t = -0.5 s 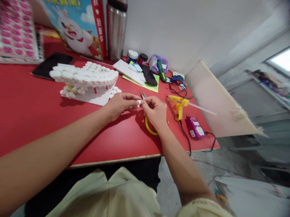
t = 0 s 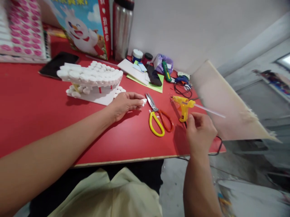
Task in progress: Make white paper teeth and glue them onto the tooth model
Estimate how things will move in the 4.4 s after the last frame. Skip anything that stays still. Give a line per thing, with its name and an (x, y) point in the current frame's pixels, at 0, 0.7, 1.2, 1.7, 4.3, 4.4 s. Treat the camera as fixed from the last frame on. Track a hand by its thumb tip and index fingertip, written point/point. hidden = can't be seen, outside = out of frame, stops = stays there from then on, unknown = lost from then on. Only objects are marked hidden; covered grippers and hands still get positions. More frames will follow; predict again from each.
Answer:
yellow hot glue gun: (184, 104) (190, 105) (170, 111) (168, 110) (185, 107) (185, 107)
right hand: (190, 115)/(188, 116) (179, 108)/(177, 109) (160, 115)/(161, 126) (160, 114)/(161, 128) (179, 110)/(181, 112) (182, 116)/(185, 113)

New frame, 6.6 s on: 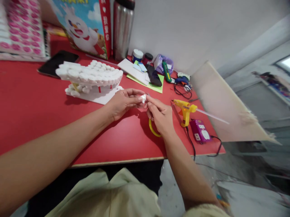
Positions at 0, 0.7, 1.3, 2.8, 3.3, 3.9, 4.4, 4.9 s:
small white paper tooth: (143, 98) (144, 99) (144, 100) (146, 104) (145, 101) stops
left hand: (147, 99)/(144, 94) (149, 99)/(146, 96) (150, 100)/(146, 98) (152, 105)/(146, 102) (150, 102)/(145, 100) stops
right hand: (149, 103)/(143, 96) (150, 102)/(144, 97) (151, 103)/(143, 99) (149, 103)/(148, 104) stops

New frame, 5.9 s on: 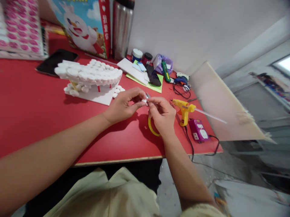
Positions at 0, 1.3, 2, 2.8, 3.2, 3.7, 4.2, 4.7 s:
right hand: (150, 103)/(147, 101) (152, 101)/(154, 102) (168, 94)/(165, 106) (153, 99)/(153, 102) (149, 101)/(149, 103) (148, 102)/(147, 104) (148, 104)/(145, 105) (149, 104)/(146, 107)

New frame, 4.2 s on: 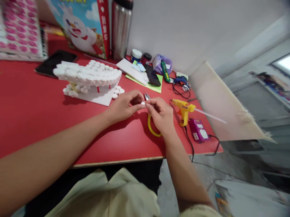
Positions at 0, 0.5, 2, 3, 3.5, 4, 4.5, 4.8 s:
small white paper tooth: (143, 104) (143, 104) (142, 99) (139, 92) (145, 105) (146, 112) (137, 91) (137, 92)
left hand: (146, 106)/(143, 104) (147, 107)/(142, 105) (146, 102)/(140, 98) (143, 93)/(136, 91) (147, 108)/(144, 103) (149, 114)/(146, 110) (143, 92)/(134, 89) (143, 93)/(135, 90)
right hand: (147, 104)/(145, 105) (148, 104)/(145, 107) (169, 92)/(169, 99) (163, 101)/(163, 103) (156, 100)/(153, 96) (150, 103)/(147, 106) (164, 100)/(168, 105) (164, 101)/(165, 97)

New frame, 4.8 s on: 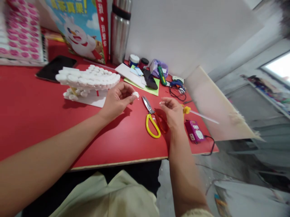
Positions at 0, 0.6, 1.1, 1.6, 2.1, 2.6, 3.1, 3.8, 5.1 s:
small white paper tooth: (135, 95) (139, 98) (140, 103) (136, 96) (131, 89) (134, 92) (135, 93) (142, 105) (143, 106)
left hand: (141, 96)/(133, 93) (144, 100)/(136, 96) (143, 103)/(139, 101) (138, 95)/(133, 94) (134, 88)/(129, 88) (136, 92)/(132, 91) (137, 92)/(132, 92) (145, 108)/(143, 100) (145, 107)/(145, 105)
right hand: (161, 104)/(162, 100) (165, 98)/(166, 104) (134, 118)/(133, 106) (170, 99)/(176, 109) (162, 104)/(166, 101) (164, 99)/(165, 100) (171, 94)/(173, 110) (159, 97)/(154, 103) (142, 113)/(139, 115)

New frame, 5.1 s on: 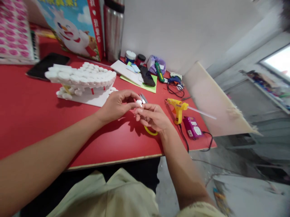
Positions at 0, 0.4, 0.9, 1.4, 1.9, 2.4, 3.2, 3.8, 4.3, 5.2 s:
scissors with yellow and red handles: (145, 103) (145, 103) (145, 103) (145, 103) (145, 103) (150, 110) (158, 105) (149, 111) (149, 111) (150, 115)
left hand: (141, 104)/(141, 102) (143, 109)/(142, 106) (144, 106)/(142, 106) (142, 105)/(142, 102) (142, 106)/(143, 102) (140, 101)/(138, 95) (136, 100)/(138, 97) (138, 104)/(138, 100) (141, 104)/(138, 101) (142, 106)/(139, 104)
right hand: (138, 110)/(136, 112) (148, 95)/(147, 109) (139, 103)/(143, 107) (142, 103)/(142, 106) (143, 98)/(145, 108) (153, 122)/(155, 113) (153, 120)/(158, 107) (141, 127)/(149, 109) (142, 122)/(148, 110) (144, 124)/(149, 115)

